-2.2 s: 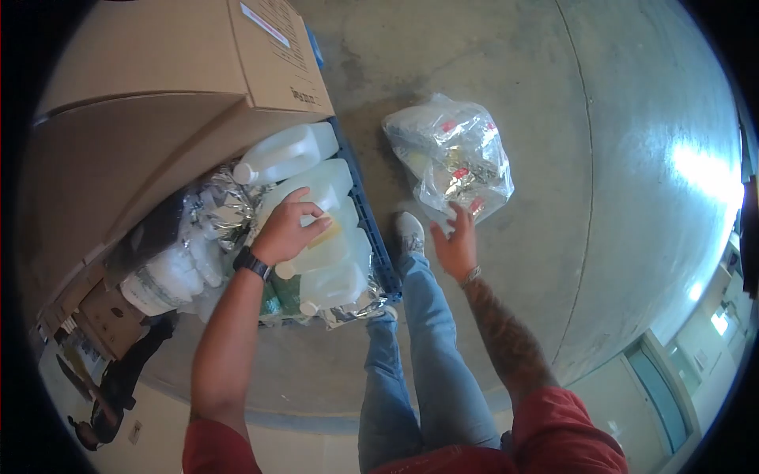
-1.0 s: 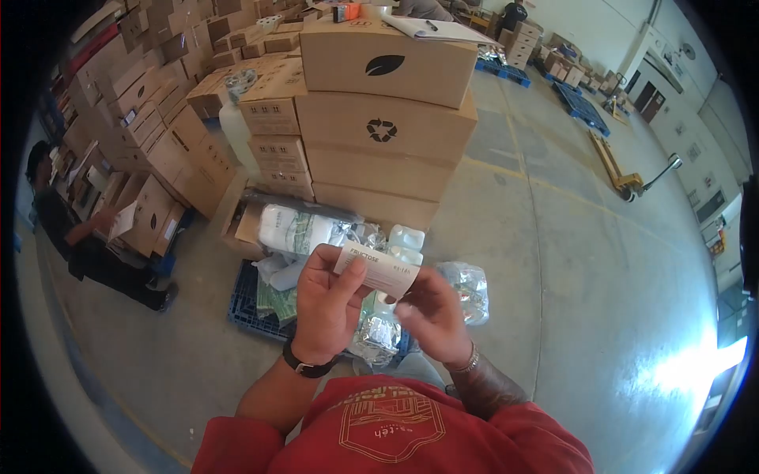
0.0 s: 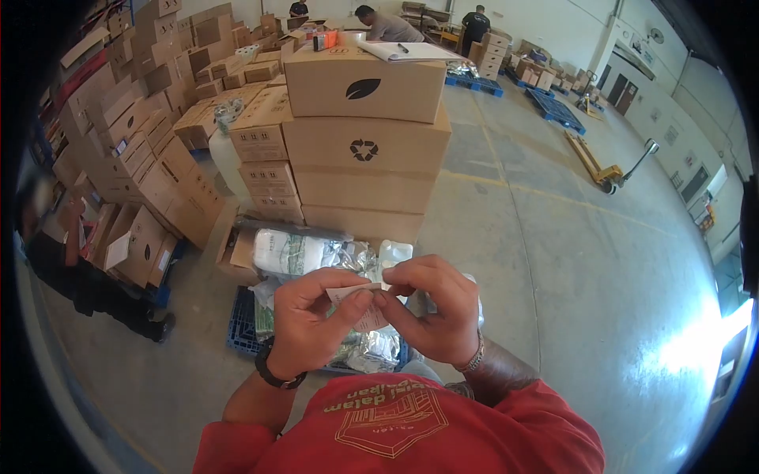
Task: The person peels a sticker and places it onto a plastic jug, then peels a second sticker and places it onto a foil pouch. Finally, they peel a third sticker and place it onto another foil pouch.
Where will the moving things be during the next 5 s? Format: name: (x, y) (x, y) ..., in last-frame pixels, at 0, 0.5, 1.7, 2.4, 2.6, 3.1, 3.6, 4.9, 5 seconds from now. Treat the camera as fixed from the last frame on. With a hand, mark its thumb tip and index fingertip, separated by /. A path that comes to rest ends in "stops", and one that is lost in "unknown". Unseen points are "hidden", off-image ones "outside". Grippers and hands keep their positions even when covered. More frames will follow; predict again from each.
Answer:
white printed sticker: (359, 303) (368, 297) (391, 309) (397, 307) (400, 306) (406, 297) (427, 286) (483, 317) (479, 315)
left hand: (363, 300)/(366, 282) (361, 303)/(359, 286) (370, 324)/(389, 312) (375, 322)/(392, 310) (380, 317)/(397, 307) (394, 321)/(401, 300) (415, 294)/(415, 283) (450, 289)/(451, 282) (432, 268)/(432, 259)
right hand: (382, 297)/(387, 278) (381, 299)/(383, 285) (399, 316)/(437, 323) (402, 317)/(439, 321) (405, 316)/(441, 323) (408, 302)/(445, 314) (437, 292)/(445, 282) (490, 318)/(491, 319) (487, 315)/(488, 317)

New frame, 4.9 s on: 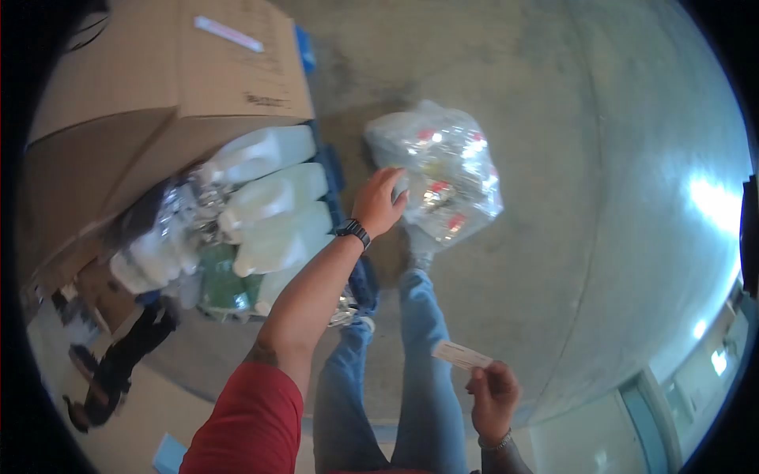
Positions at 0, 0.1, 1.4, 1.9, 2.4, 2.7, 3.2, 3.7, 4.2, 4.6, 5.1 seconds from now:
white plastic jug: (261, 153) (261, 153) hidden hidden hidden hidden hidden (138, 327) (255, 157) (270, 147) (248, 165)
white printed sticker: (461, 355) (448, 355) hidden hidden outside hidden hidden hidden hidden hidden hidden
left hand: (404, 193)/(403, 172) (331, 172)/(321, 149) unknown

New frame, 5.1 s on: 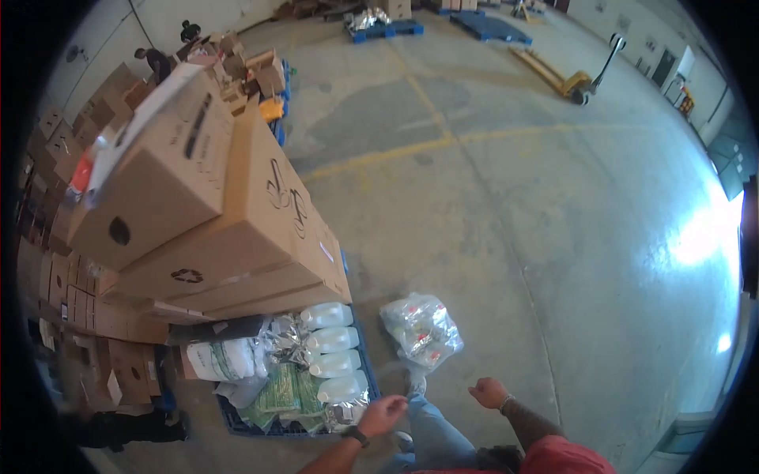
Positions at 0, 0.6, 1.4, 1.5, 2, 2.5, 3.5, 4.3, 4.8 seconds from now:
left hand: (405, 407)/(404, 401) outside outside outside outside outside outside outside outside
right hand: (469, 389)/(477, 393) outside outside outside outside outside outside outside outside

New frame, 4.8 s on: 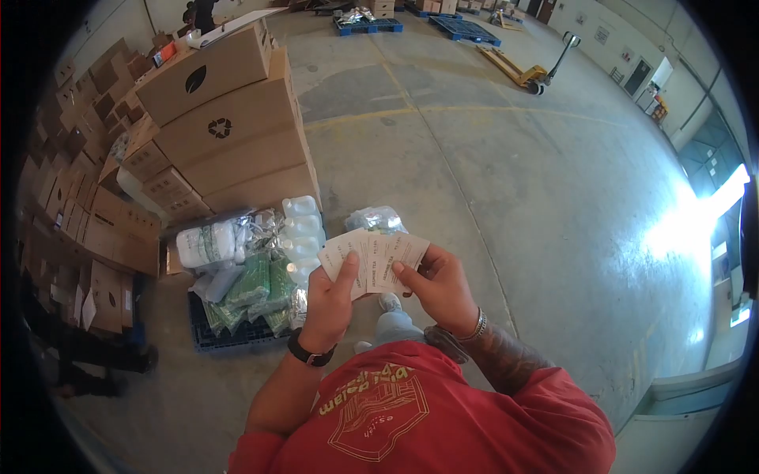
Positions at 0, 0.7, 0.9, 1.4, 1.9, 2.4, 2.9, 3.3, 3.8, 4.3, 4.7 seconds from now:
stack of white stickers: (377, 261) (372, 243) (364, 243) (361, 237) (397, 283) (404, 243) (392, 246) (453, 277) hidden hidden hidden
white sticker with yellow backing: hidden hidden hidden hidden (309, 249) (336, 266) (362, 271) (363, 250) (360, 246) (383, 281) (389, 287)
left hand: (356, 257)/(366, 248) (333, 239)/(347, 233) (337, 238)/(347, 230) (329, 232)/(343, 225) (318, 236)/(334, 230) (351, 266)/(357, 235) (385, 283)/(382, 248) (365, 280)/(362, 252) (359, 267)/(357, 245) (373, 296)/(379, 283) (374, 284)/(381, 272)
right hand: (396, 268)/(393, 251) (382, 244)/(374, 239) (373, 246)/(365, 241) (374, 238)/(365, 233) (405, 279)/(395, 272) (404, 248)/(395, 236) (396, 254)/(394, 213) (467, 279)/(464, 274) (464, 337)/(462, 339) (425, 288)/(426, 283) (390, 290)/(383, 293)

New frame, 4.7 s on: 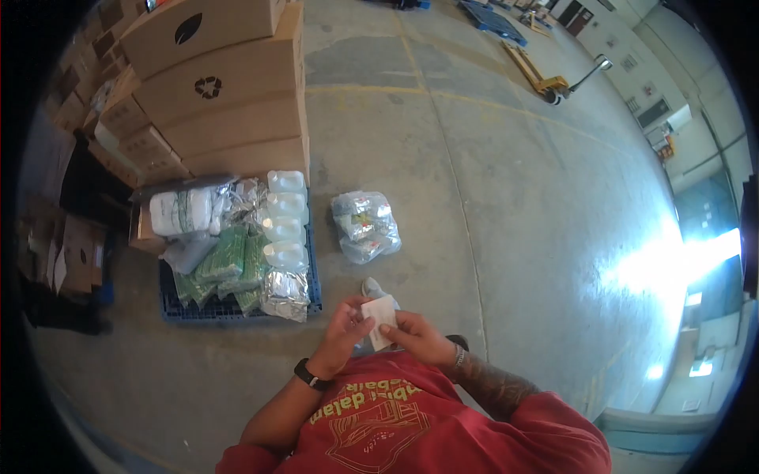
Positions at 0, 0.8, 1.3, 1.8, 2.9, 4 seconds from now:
white sticker with yellow backing: (381, 322) (380, 325) (380, 326) (290, 235) (286, 242) (290, 236)
left hand: (364, 318)/(373, 302) (390, 342)/(386, 348) (388, 325)/(389, 339) (296, 234)/(289, 230) (288, 240)/(284, 237) (292, 234)/(288, 231)
right hand: (382, 328)/(372, 326) (442, 301)/(445, 307) (443, 323)/(445, 324) (374, 253)/(374, 255) (360, 237)/(364, 238) (370, 230)/(373, 227)

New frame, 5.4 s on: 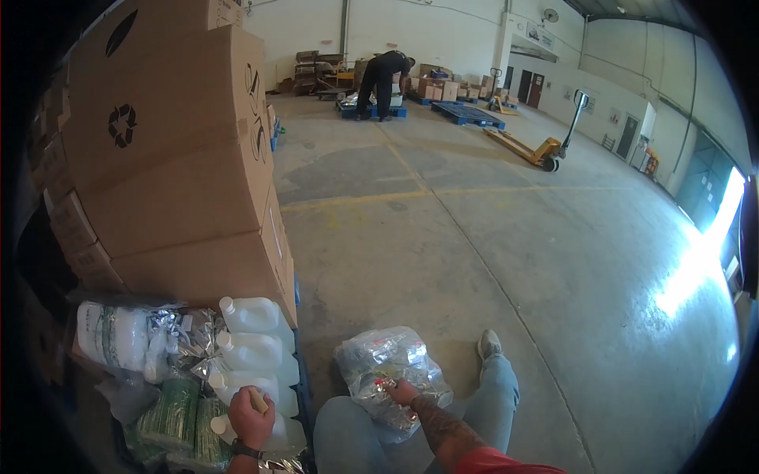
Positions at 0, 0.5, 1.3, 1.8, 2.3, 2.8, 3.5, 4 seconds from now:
white sticker with yellow backing: (257, 399) (296, 388) hidden hidden hidden hidden hidden hidden
silver foil pouch with red tag: (382, 386) (382, 381) (355, 288) (339, 286) (353, 275) (385, 191) (305, 247) (288, 266)
left hand: (267, 399)/(256, 394) (316, 388)/(314, 386) (358, 324)/(356, 304) (354, 317)/(349, 302) (367, 309)/(362, 298) (406, 249)/(392, 228) (325, 277)/(317, 261) (314, 299)/(310, 282)
right hand: (381, 386)/(397, 386) (390, 361)/(396, 362) (442, 333)/(449, 323) (405, 333)/(407, 320) (416, 330)/(415, 316) (432, 293)/(432, 272) (370, 294)/(366, 279) (362, 298)/(356, 285)

